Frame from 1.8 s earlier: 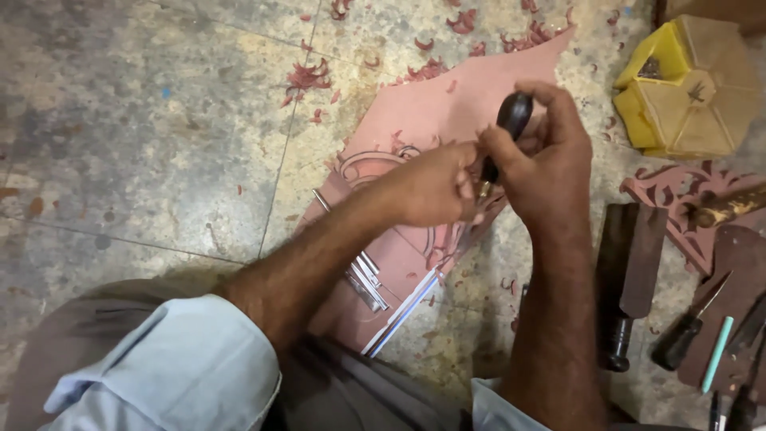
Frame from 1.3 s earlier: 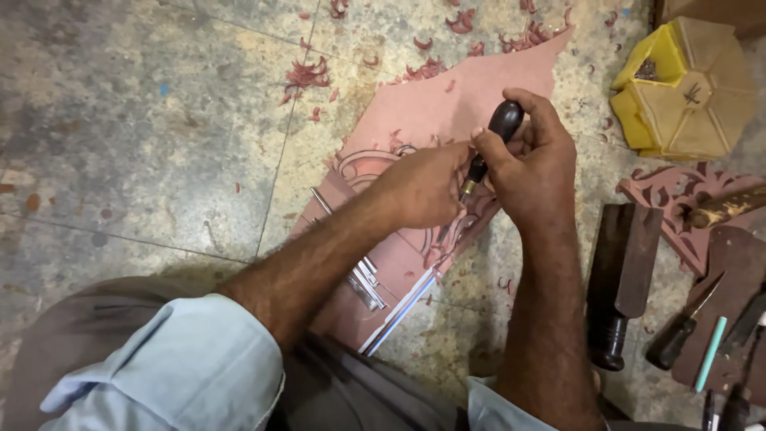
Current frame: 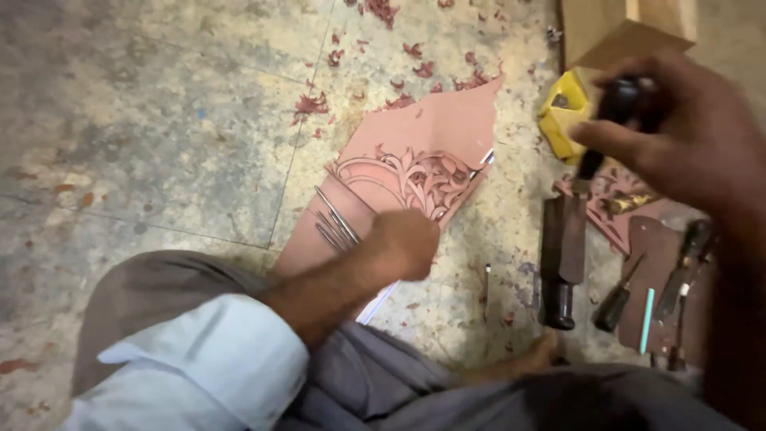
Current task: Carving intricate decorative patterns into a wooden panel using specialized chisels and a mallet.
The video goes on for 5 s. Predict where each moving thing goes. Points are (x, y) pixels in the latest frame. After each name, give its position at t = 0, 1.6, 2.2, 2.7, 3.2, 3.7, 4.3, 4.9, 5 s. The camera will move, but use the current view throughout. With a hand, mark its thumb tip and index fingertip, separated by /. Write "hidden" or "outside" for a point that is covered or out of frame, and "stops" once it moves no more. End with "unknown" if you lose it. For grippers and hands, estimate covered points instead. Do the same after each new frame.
black-handled chisel with brass ferrule: (595, 150) (513, 220) (493, 201) (521, 207) (522, 215) (441, 285) (416, 297) stops
right hand: (583, 136)/(603, 93) (534, 225)/(502, 234) (522, 212)/(494, 202) (535, 206)/(519, 206) (527, 226)/(516, 214) (439, 303)/(441, 286) (411, 310)/(412, 276) (409, 313)/(411, 280) (410, 308)/(412, 272)

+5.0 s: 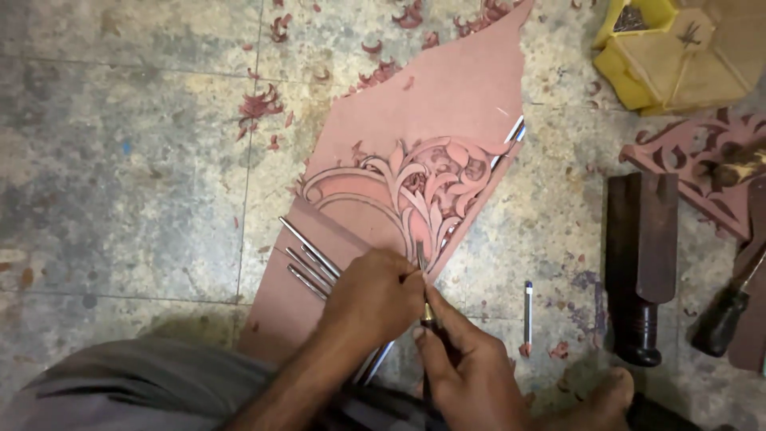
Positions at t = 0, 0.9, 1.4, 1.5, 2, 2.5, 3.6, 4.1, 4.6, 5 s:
black-handled chisel with brass ferrule: (427, 321) (428, 319) (432, 318) (430, 319) (428, 316) (426, 311) outside outside (728, 255) (728, 255)
dark wooden mallet: (640, 261) (640, 261) (640, 261) (640, 261) (640, 261) (640, 261) (640, 261) (640, 261) (640, 261) (620, 240)
left hand: (419, 277)/(410, 287) (415, 280)/(411, 290) (416, 277)/(409, 286) (418, 274)/(411, 283) (419, 268)/(411, 278) (418, 267)/(407, 280) (422, 306)/(430, 217) (424, 260)/(431, 244) (297, 257)/(289, 243) (318, 252)/(304, 236)
right hand: (418, 334)/(422, 283) (419, 331)/(422, 280) (423, 331)/(417, 278) (421, 330)/(416, 278) (419, 325)/(418, 272) (412, 317)/(417, 269) outside unknown

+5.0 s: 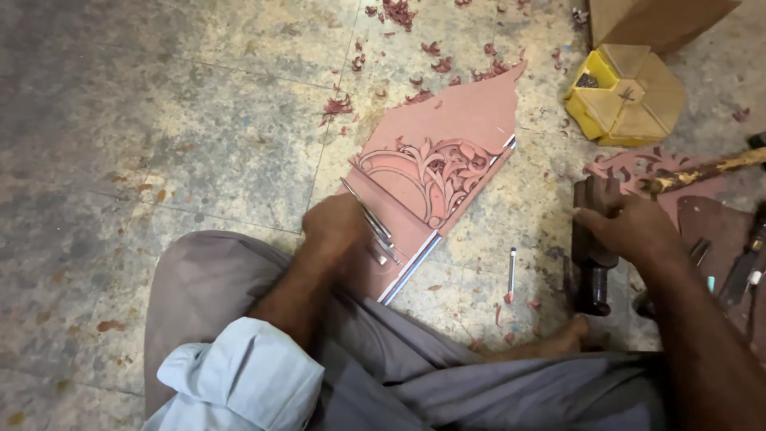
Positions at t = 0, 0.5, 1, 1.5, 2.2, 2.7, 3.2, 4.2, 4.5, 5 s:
dark wooden mallet: (595, 239) (597, 244) (630, 215) (566, 139) (548, 141) (537, 147) (534, 143) (534, 148) (531, 146) (528, 163)
thin steel carving chisel: (381, 242) (369, 229) (342, 183) (429, 150) (428, 159) hidden hidden hidden hidden hidden
left hand: (362, 233)/(352, 222) (361, 226)/(324, 197) (340, 179)/(323, 189) (432, 163)/(430, 156) (429, 176)/(423, 167) (439, 195)/(438, 166) (435, 211)/(433, 186) (440, 205)/(444, 181) (443, 199)/(448, 162) (443, 206)/(447, 174)
right hand: (579, 218)/(607, 217) (567, 228)/(604, 208) (606, 198)/(621, 189) (540, 195)/(571, 153) (521, 193)/(538, 128) (507, 187)/(519, 123) (505, 183)/(522, 117) (509, 186)/(534, 117) (512, 187)/(531, 117) (512, 191)/(517, 127)

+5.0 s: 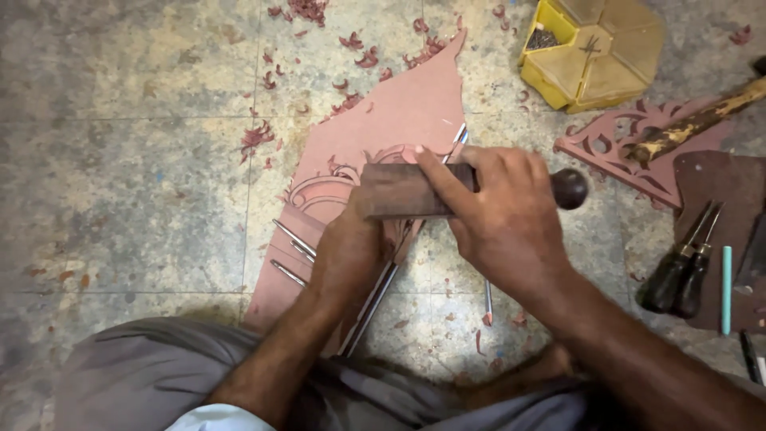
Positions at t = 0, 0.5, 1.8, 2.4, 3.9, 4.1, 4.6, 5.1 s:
dark wooden mallet: (449, 190) (444, 192) (535, 194) stops
thin steel carving chisel: hidden hidden (367, 184) (393, 199) (383, 183) (381, 194) (380, 207) (473, 139)
left hand: (380, 231)/(378, 195) (381, 226)/(380, 187) (358, 182)/(364, 196) (148, 97)/(158, 97) (182, 118)/(196, 116) (193, 121)/(206, 120) (229, 137)/(239, 140) (376, 273)/(373, 271)
right hand: (447, 213)/(429, 147) (449, 218)/(429, 154) (385, 214)/(381, 212) (365, 211)/(370, 205) (362, 211)/(361, 205) (360, 209)/(359, 205) (358, 212)/(364, 208) (432, 180)/(442, 182)

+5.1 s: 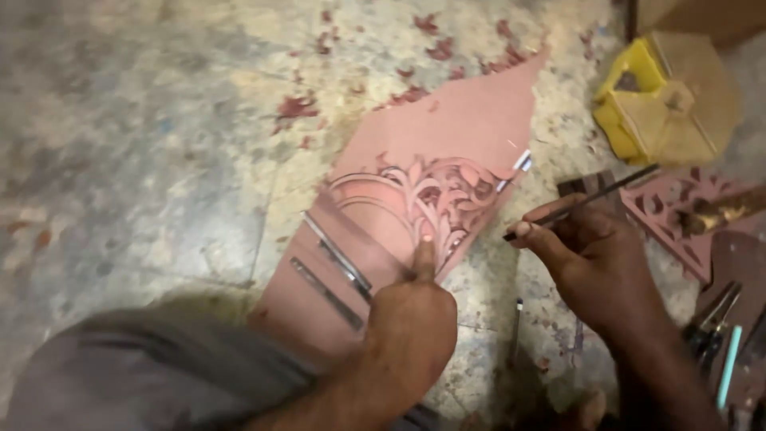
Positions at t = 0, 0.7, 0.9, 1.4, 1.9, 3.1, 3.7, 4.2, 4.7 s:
dark wooden mallet: (589, 192) (589, 192) (589, 192) (589, 192) (589, 192) (641, 208) (598, 228) (561, 229) (577, 222)
thin steel carving chisel: (579, 204) (513, 281) (521, 287) (496, 254) (485, 262) (447, 242) (434, 232) (451, 240) (452, 225)
left hand: (437, 317)/(429, 312) (447, 327)/(434, 322) (444, 330)/(430, 326) (447, 319)/(444, 296) (438, 247)/(427, 213) (453, 254)/(449, 246) (439, 250)/(434, 230) (447, 257)/(447, 241) (446, 254)/(450, 216)
right hand: (523, 235)/(527, 236) (511, 327)/(505, 320) (516, 336)/(511, 326) (491, 306)/(495, 301) (476, 300)/(501, 314) (604, 233)/(662, 218) (574, 263)/(650, 188) (556, 256)/(570, 191) (555, 262)/(597, 189)

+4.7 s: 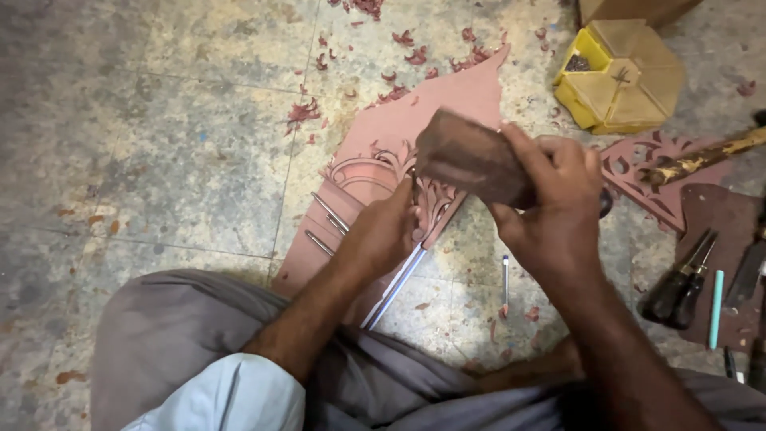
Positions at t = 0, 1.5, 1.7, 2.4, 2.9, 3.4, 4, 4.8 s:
dark wooden mallet: (493, 165) (512, 167) (514, 160) (524, 152) (508, 181) (502, 184) (506, 182) (560, 201)
thin steel carving chisel: (414, 192) (425, 199) (429, 203) (431, 198) (428, 209) (427, 213) (428, 205) hidden
left hand: (411, 215)/(413, 185) (416, 222)/(421, 205) (416, 224)/(422, 209) (415, 224)/(418, 210) (412, 227)/(421, 210) (418, 230)/(425, 209) (420, 229)/(425, 204) (454, 362)/(465, 333)
right hand: (490, 206)/(498, 134) (507, 208)/(528, 132) (501, 196)/(531, 124) (499, 191)/(542, 127) (509, 212)/(506, 146) (497, 212)/(502, 150) (497, 217)/(507, 152) (540, 225)/(571, 208)

